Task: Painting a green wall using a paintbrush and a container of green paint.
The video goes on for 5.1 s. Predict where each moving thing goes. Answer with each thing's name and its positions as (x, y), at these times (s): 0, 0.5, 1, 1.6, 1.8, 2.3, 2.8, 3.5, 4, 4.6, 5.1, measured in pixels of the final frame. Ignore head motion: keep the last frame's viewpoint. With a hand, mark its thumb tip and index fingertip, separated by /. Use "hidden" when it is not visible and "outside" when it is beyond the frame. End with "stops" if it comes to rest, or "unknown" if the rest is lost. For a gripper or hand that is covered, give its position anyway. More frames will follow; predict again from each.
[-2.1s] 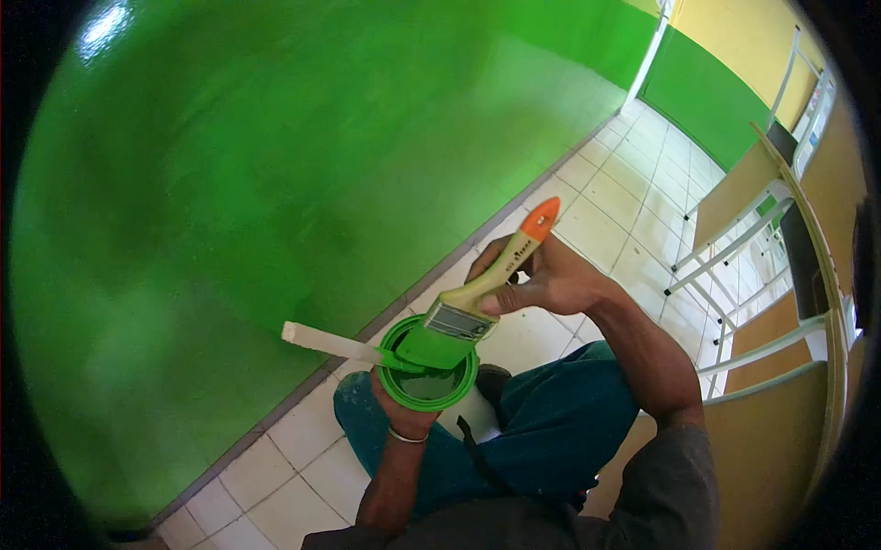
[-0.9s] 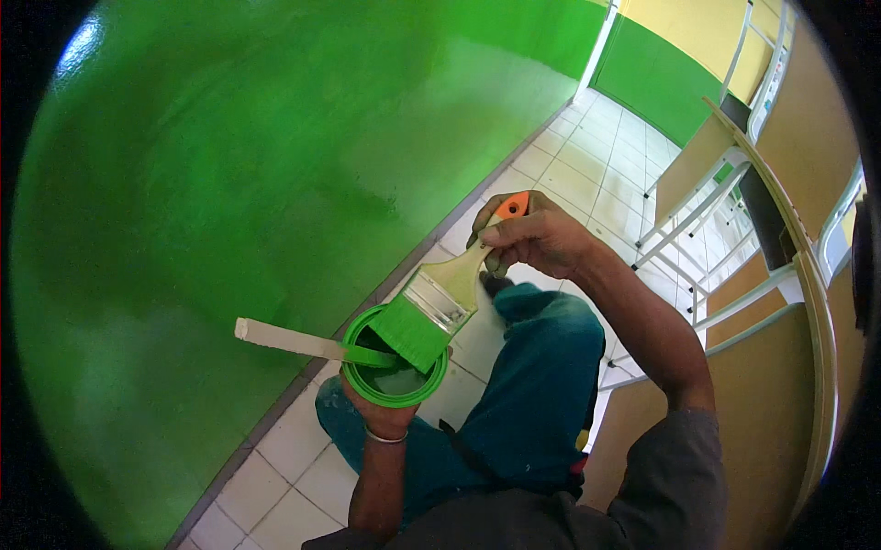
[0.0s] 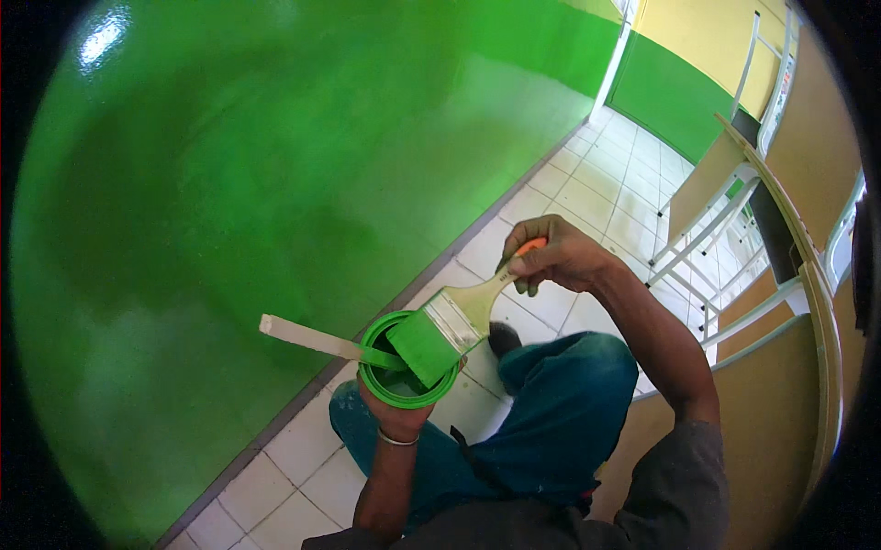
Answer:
paintbrush with orange-tipped handle: (465, 312) (464, 318) (499, 275) (443, 264) (457, 262) (441, 276) (453, 256) (422, 286) (407, 308) (446, 269) (404, 310)
can of green paint: (407, 360) (404, 353) (402, 336) (361, 360) (355, 366) (357, 360) (358, 366) (365, 373) (371, 371) (360, 379) (365, 376)
white stirring stick: (330, 345) (332, 340) (348, 325) (303, 352) (296, 363) (300, 353) (300, 362) (305, 375) (312, 373) (301, 383) (306, 381)
left hand: (356, 358)/(396, 323) (368, 345)/(403, 315) (396, 320)/(414, 301) (356, 345)/(367, 319) (351, 352)/(360, 325) (358, 345)/(366, 319) (357, 350)/(365, 324) (358, 354)/(368, 325) (363, 356)/(372, 326) (352, 359)/(363, 330) (356, 361)/(365, 330)
right hand: (515, 266)/(509, 259) (500, 323)/(479, 290) (511, 293)/(494, 289) (445, 277)/(449, 266) (459, 280)/(459, 271) (447, 292)/(445, 282) (453, 270)/(455, 262) (426, 300)/(428, 290) (412, 320)/(411, 308) (447, 283)/(447, 276) (412, 325)/(408, 317)

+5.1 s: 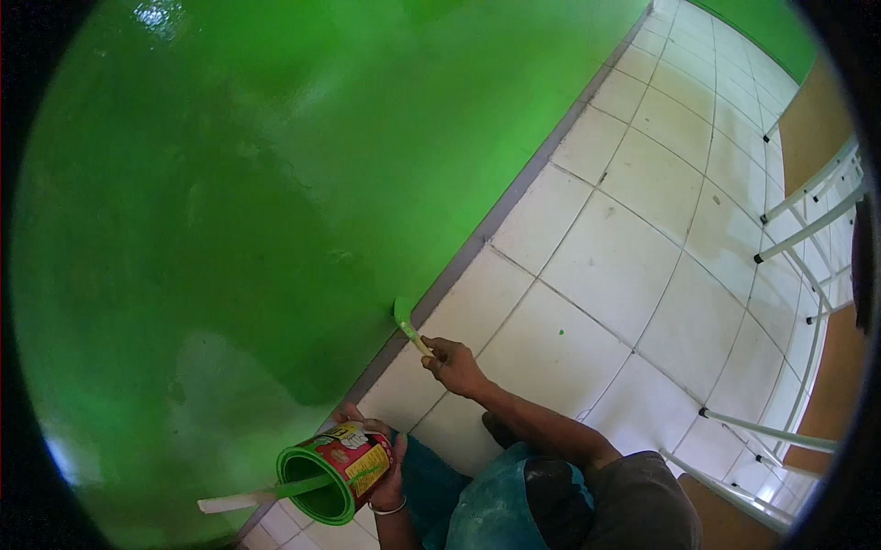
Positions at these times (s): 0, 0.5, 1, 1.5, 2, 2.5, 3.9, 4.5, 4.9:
paintbrush with orange-tipped handle: (416, 338) (408, 365) (461, 283) (458, 284) (408, 349) (390, 377) (468, 292) (415, 348) (531, 189)
can of green paint: (333, 473) (333, 476) (332, 477) (329, 482) (327, 485) (325, 489) (328, 487) (322, 482) (324, 470)
white stirring stick: (264, 495) (267, 500) (266, 501) (268, 505) (269, 509) (270, 513) (273, 512) (264, 507) (261, 497)
right hand: (424, 360)/(424, 343) (431, 378)/(419, 358) (480, 303)/(475, 288) (467, 312)/(469, 294) (417, 371)/(420, 352) (401, 396)/(400, 377) (477, 316)/(475, 300) (443, 356)/(436, 337) (531, 216)/(534, 203)

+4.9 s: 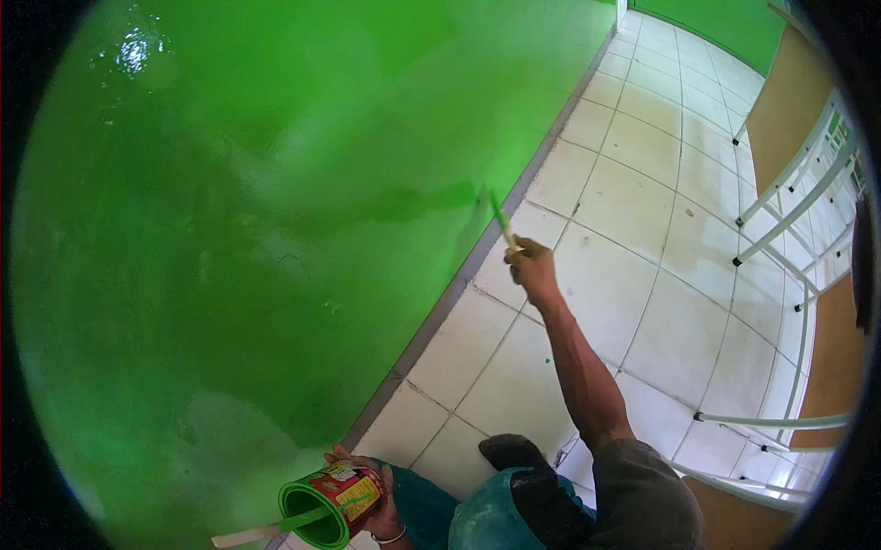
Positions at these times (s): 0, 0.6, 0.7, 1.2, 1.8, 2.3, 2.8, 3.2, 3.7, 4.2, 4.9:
paintbrush with orange-tipped handle: (507, 230) (508, 219) (509, 208) (468, 261) (386, 390) (473, 266) (405, 342) (370, 407) (366, 421) (449, 316) (370, 433)
can of green paint: (329, 503) (328, 495) (328, 498) (327, 512) (327, 519) (329, 521) (332, 523) (331, 535) (333, 537) (335, 539) (324, 549)
white stirring stick: (270, 529) (268, 522) (268, 525) (270, 537) (277, 544) (280, 545) (284, 546) outside outside outside outside
left hand: (325, 488)/(326, 457) (324, 478)/(325, 448) (323, 481)/(323, 451) (319, 498)/(321, 465) (316, 507)/(315, 475) unknown
right hand: (508, 255)/(510, 242) (523, 232)/(515, 225) (523, 221)/(515, 216) (477, 283)/(478, 269) (400, 411)/(401, 392) (487, 276)/(480, 266) (406, 370)/(410, 353) (370, 431)/(376, 413) (385, 432)/(374, 418) (455, 345)/(454, 330) (376, 449)/(379, 437)

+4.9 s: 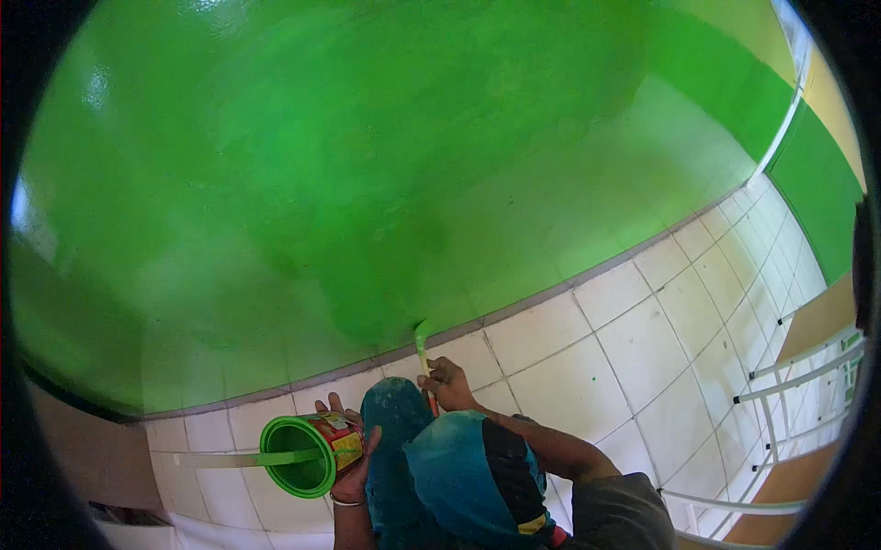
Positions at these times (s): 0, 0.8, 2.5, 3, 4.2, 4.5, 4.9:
paintbrush with orange-tipped handle: (424, 360) (557, 292) (686, 300) (564, 343) (530, 313) (570, 296) (602, 285)
can of green paint: (308, 454) (328, 444) (491, 345) (483, 357) (484, 354) (474, 351) (473, 348)
white stirring stick: (248, 459) (256, 456) (416, 313) (405, 326) (413, 325) (405, 324) (401, 314)
left hand: (308, 431)/(315, 403) (326, 424)/(338, 391) (427, 352)/(482, 311) (421, 356)/(466, 324) (421, 358)/(459, 330) (413, 354)/(455, 324) (415, 347)/(468, 313)
right hand: (421, 378)/(426, 369) (571, 305)/(563, 300) (691, 321)/(719, 249) (548, 373)/(566, 310) (522, 329)/(545, 288) (581, 274)/(596, 261) (622, 260)/(634, 251)

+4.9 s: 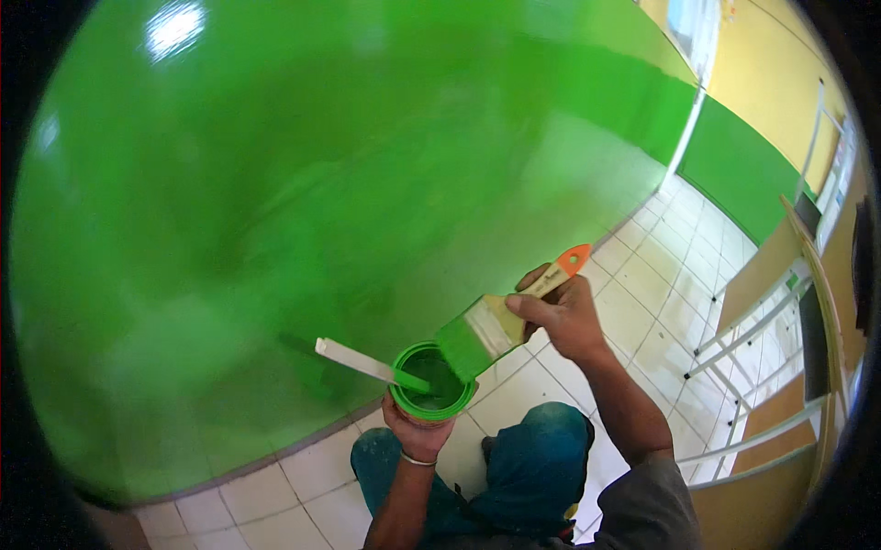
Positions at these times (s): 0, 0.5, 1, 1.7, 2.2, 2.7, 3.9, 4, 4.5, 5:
paintbrush with orange-tipped handle: (504, 318) (531, 336) (524, 330) (542, 290) (571, 273) (537, 297) (573, 284) (581, 278) (515, 319) (535, 299)
can of green paint: (431, 382) (431, 376) (389, 389) (373, 400) (399, 383) (387, 385) (414, 381) (401, 386) (407, 388) (395, 391)
white stirring stick: (372, 367) (381, 358) (333, 369) (328, 392) hidden hidden hidden hidden hidden hidden
left hand: (387, 389)/(421, 358) (417, 374)/(447, 353) (390, 380)/(410, 359) (377, 393)/(396, 374) (397, 380)/(415, 358) (386, 385)/(401, 364) (408, 380)/(429, 361) (399, 388)/(420, 367) (400, 384)/(422, 363) (386, 393)/(412, 368)
right hand: (513, 300)/(522, 291) (551, 331)/(533, 325) (524, 333)/(522, 320) (537, 289)/(542, 281) (566, 270)/(568, 265) (535, 293)/(542, 285) (567, 278)/(566, 274) (573, 276)/(573, 274) (510, 324)/(506, 317) (532, 297)/(530, 293)

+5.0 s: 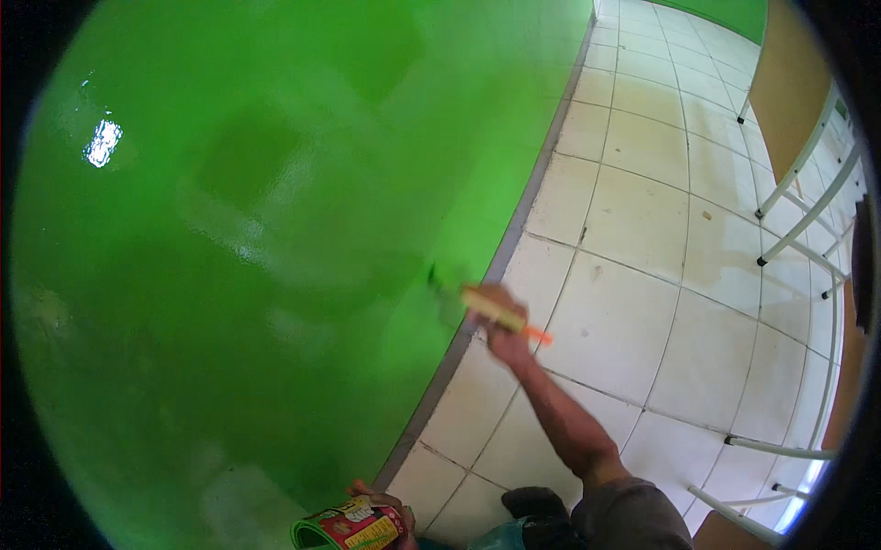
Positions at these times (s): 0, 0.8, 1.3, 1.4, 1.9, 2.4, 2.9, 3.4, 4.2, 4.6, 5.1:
paintbrush with orange-tipped handle: (486, 305) (492, 217) (500, 202) (532, 157) (479, 277) (563, 150) (440, 396) (547, 129) (481, 168) (507, 159) (487, 211)
can of green paint: (346, 527) (356, 508) (357, 508) (355, 508) (357, 508) (356, 509) (356, 518) (347, 518) stops
left hand: (340, 529)/(355, 492) (352, 506)/(370, 472) (346, 510)/(372, 470) (351, 503)/(374, 470) (352, 511)/(371, 477) (352, 508)/(373, 474) (356, 512)/(370, 483) (339, 523)/(360, 491) (335, 511)/(347, 480) (336, 518)/(349, 490) (347, 506)/(352, 480)
right hand: (477, 307)/(474, 299) (480, 215)/(488, 193) (485, 210)/(488, 196) (507, 160)/(512, 149) (459, 274)/(459, 257) (550, 148)/(555, 138) (423, 398)/(418, 386) (530, 127)/(544, 114) (459, 179)/(464, 170) (487, 164)/(500, 147) (462, 221)/(471, 204)

